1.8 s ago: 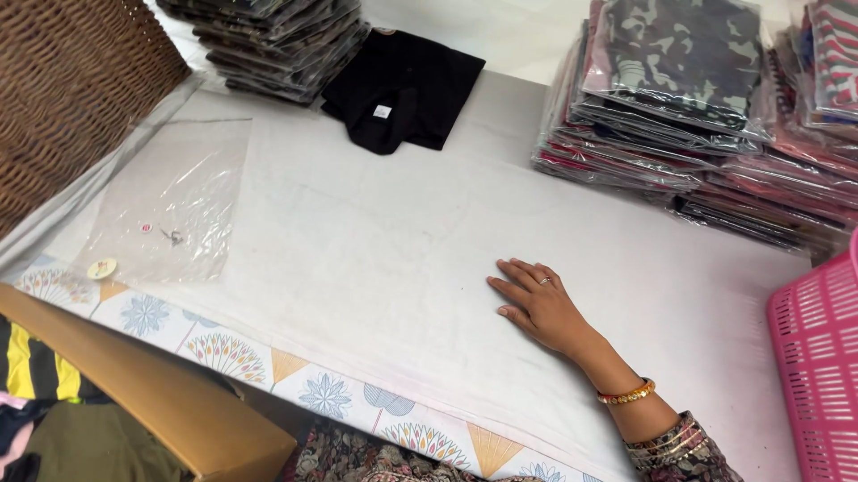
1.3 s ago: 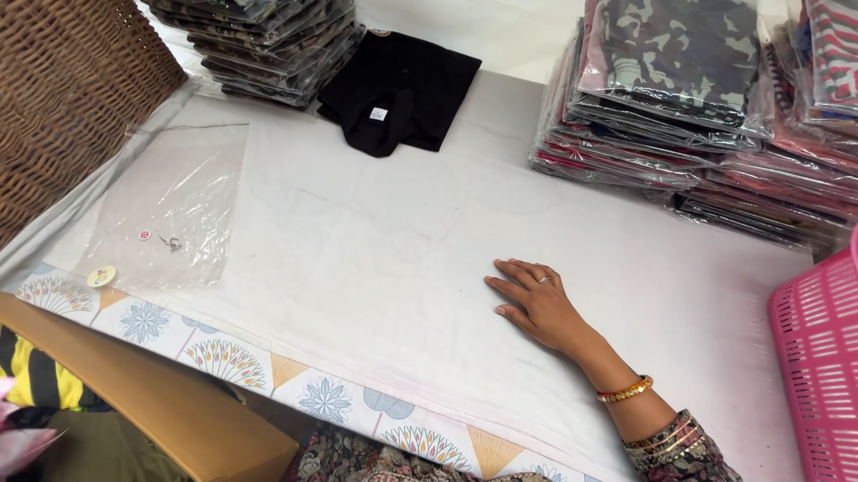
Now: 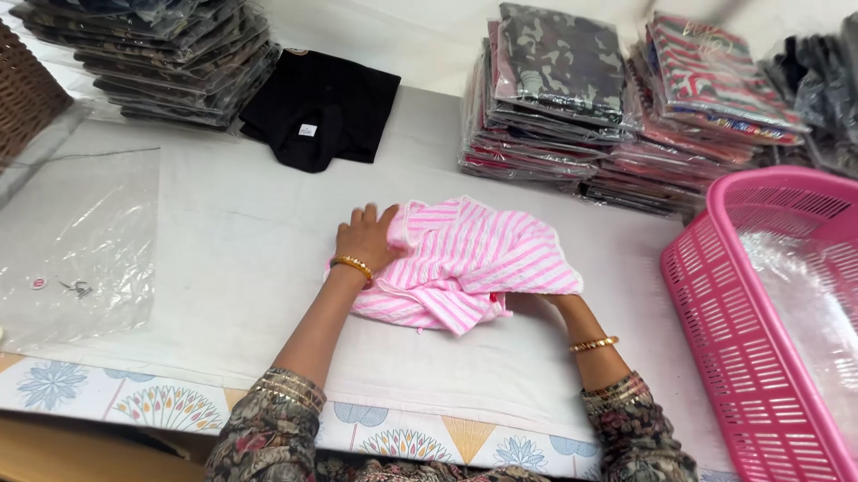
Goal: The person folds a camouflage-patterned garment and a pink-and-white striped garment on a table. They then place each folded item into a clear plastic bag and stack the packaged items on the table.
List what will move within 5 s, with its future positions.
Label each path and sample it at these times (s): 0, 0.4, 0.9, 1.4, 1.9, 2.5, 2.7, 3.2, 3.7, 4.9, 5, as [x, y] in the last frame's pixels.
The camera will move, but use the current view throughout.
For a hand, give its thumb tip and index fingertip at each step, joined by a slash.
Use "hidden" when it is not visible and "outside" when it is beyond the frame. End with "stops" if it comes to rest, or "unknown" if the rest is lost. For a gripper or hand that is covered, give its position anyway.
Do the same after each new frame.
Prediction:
pink-and-white striped garment: [463, 261] [433, 254] [406, 245] [449, 169] [455, 185] [422, 275] [423, 260] [434, 268] [433, 268] [434, 279] [429, 278]
left hand: [405, 247]/[398, 206] [308, 204]/[312, 182] [301, 212]/[293, 193] [266, 102]/[269, 77] [307, 225]/[303, 181] [306, 351]/[309, 339] [308, 288]/[309, 268] [317, 338]/[288, 274] [298, 341]/[326, 321] [378, 217]/[381, 182] [387, 211]/[389, 169]
right hand: [519, 259]/[522, 233] [575, 268]/[570, 250] [479, 222]/[484, 197] [595, 111]/[598, 106] [645, 208]/[647, 203] [591, 370]/[586, 357] [587, 345]/[588, 343] [584, 338]/[594, 315] [587, 343]/[576, 334] [559, 248]/[559, 240] [561, 247]/[560, 240]

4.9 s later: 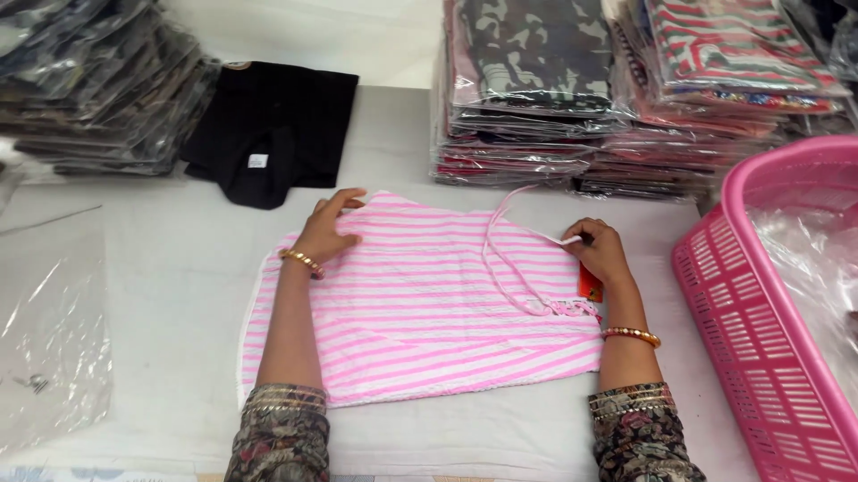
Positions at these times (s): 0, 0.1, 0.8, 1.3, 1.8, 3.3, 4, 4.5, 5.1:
pink-and-white striped garment: [429, 297] [424, 295] [427, 302] [428, 313] [416, 309] [397, 326] [403, 323] [400, 320] [407, 320]
left hand: [360, 237]/[359, 198] [370, 228]/[366, 182] [313, 226]/[317, 212] [286, 289]/[295, 288] [290, 297]/[310, 291] [302, 392]/[307, 353] [327, 373]/[320, 333] [294, 351]/[314, 314] [442, 342]/[454, 286]
right hand: [567, 246]/[566, 238] [569, 245]/[568, 238] [571, 244]/[570, 238] [587, 259]/[573, 253] [456, 234]/[465, 209] [515, 358]/[509, 335] [496, 366]/[498, 348] [491, 347]/[493, 331] [479, 316]/[469, 304]

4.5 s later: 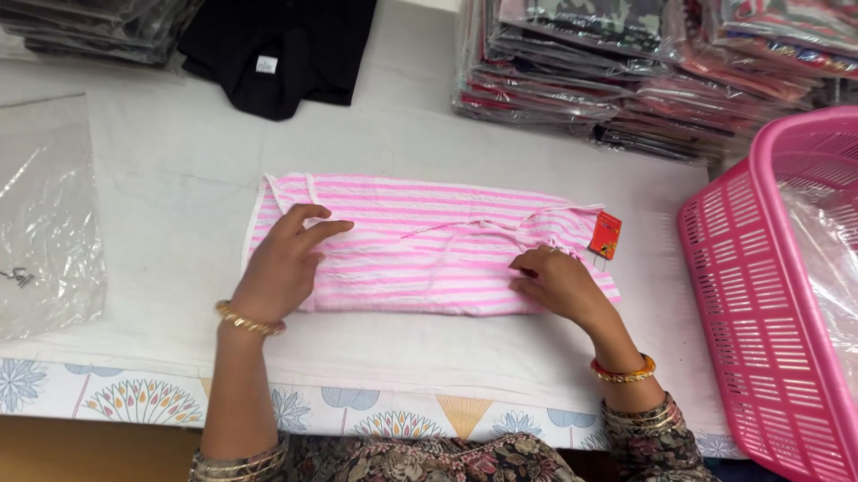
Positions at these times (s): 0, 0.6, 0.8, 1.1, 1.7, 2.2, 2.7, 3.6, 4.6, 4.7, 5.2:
pink-and-white striped garment: [429, 248] [435, 249] [426, 250] [433, 255] [421, 251] [406, 253] [410, 253] [440, 249] [456, 254] [462, 250] [467, 245]
left hand: [322, 265]/[348, 230] [469, 273]/[492, 218] [492, 263]/[523, 214] [429, 251]/[439, 209] [463, 292]/[472, 239] [460, 289]/[469, 239] [461, 287]/[470, 239] [343, 222]/[337, 206] [213, 316]/[197, 294] [218, 310]/[215, 286] [250, 197]/[245, 182]
right hand: [511, 285]/[513, 270] [502, 254]/[497, 240] [510, 250]/[507, 240] [501, 252]/[491, 226] [609, 207]/[600, 201] [524, 247]/[527, 209] [590, 247]/[625, 204] [513, 261]/[514, 228] [459, 288]/[448, 249] [421, 309]/[404, 262] [358, 305]/[338, 248]

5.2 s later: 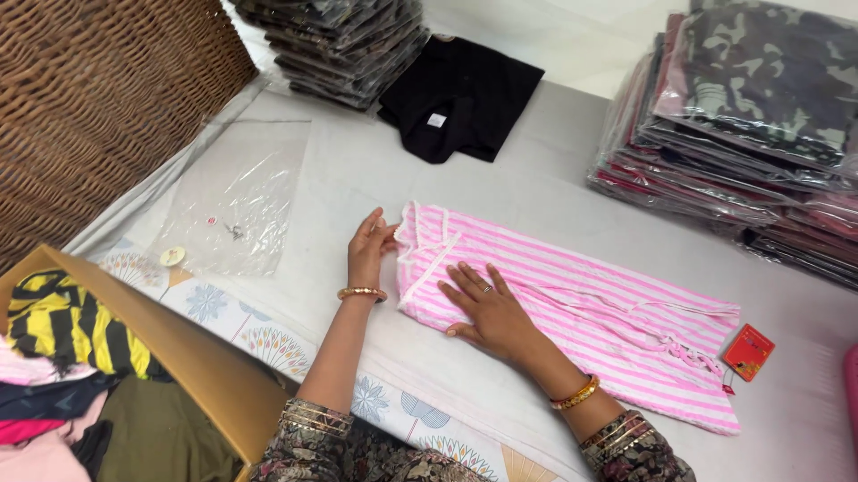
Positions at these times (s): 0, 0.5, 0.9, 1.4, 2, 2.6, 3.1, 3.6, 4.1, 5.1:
pink-and-white striped garment: [563, 311] [573, 320] [574, 322] [571, 319] [566, 320] [564, 312] [585, 310] [610, 320] [608, 339] [637, 343]
left hand: [383, 223]/[382, 211] [423, 265]/[415, 204] [417, 259]/[437, 232] [442, 264]/[456, 240] [440, 281]/[439, 245] [437, 289]/[415, 233] [553, 308]/[547, 251] [653, 372]/[656, 296] [645, 287]/[672, 300] [690, 320]/[720, 313]
right hand: [443, 336]/[439, 281] [457, 307]/[456, 275] [472, 292]/[471, 271] [439, 343]/[426, 306] [453, 289]/[448, 252] [489, 310]/[489, 275] [668, 330]/[669, 310] [653, 333]/[663, 311] [661, 370]/[685, 320] [710, 415]/[746, 359]

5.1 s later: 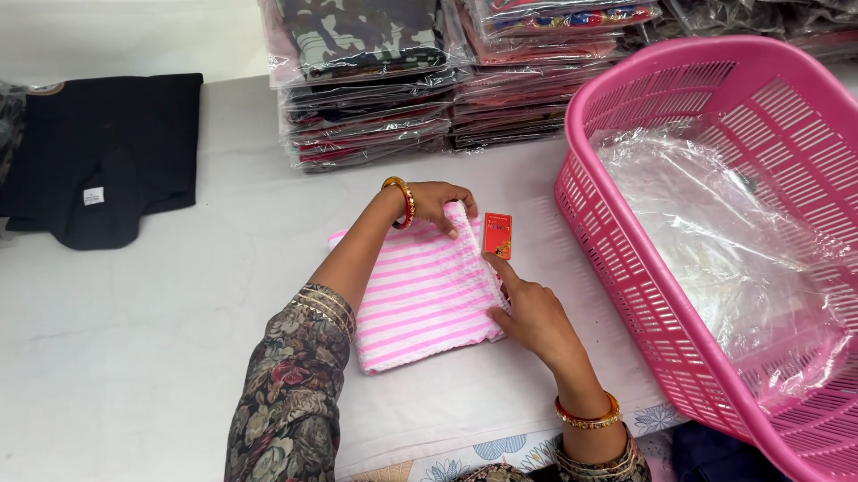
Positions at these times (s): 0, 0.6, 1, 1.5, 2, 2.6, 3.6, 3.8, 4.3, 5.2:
pink-and-white striped garment: [422, 288] [424, 285] [395, 248] [290, 294] [312, 291] [304, 294] [308, 293] [312, 289] [310, 295] [319, 288]
left hand: [454, 238]/[472, 218] [461, 234]/[483, 192] [374, 182]/[386, 156] [255, 350]/[273, 343] [339, 360]/[347, 352] [361, 310]/[361, 301] [329, 320]/[349, 304] [366, 384]/[363, 331] [359, 390]/[349, 342] [267, 319]/[249, 290]
right hand: [490, 315]/[491, 254] [485, 316]/[497, 249] [476, 235]/[480, 195] [388, 321]/[371, 325] [412, 303]/[394, 273] [395, 324]/[396, 310] [409, 277]/[385, 251] [402, 256]/[390, 248] [339, 247]/[333, 225] [357, 283]/[367, 230]

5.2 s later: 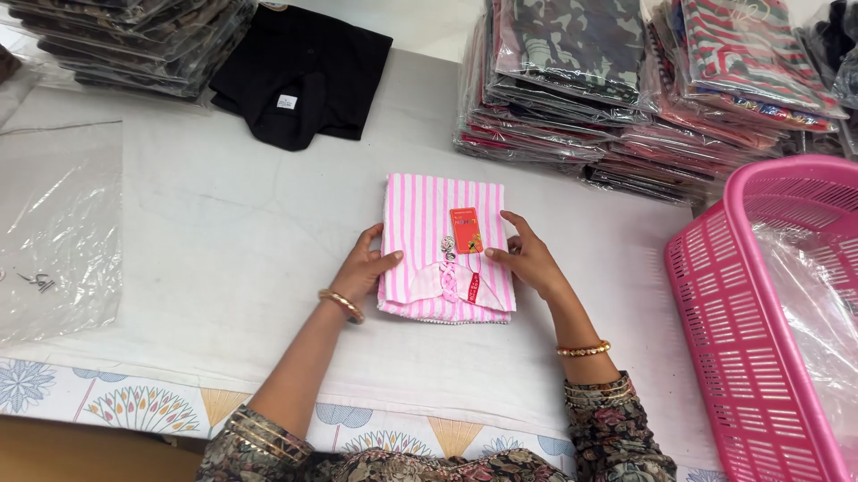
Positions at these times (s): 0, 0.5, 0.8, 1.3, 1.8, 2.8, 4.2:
pink-and-white striped garment: [446, 248] [457, 241] [466, 237] [463, 239] [482, 244] [532, 222] [604, 206]
clear plastic bag: [54, 234] [54, 234] [54, 234] outside [246, 254] [347, 251] [353, 124]
left hand: [399, 256]/[380, 227] [436, 252]/[429, 206] [459, 257]/[457, 201] [165, 214]/[121, 198] [297, 303]/[299, 271] [431, 278]/[425, 239] [402, 138]/[404, 140]
right hand: [485, 255]/[503, 215] [469, 252]/[473, 214] [459, 260]/[472, 211] [465, 264]/[471, 215] [491, 263]/[492, 211] [550, 255]/[541, 198] [624, 261]/[631, 199]

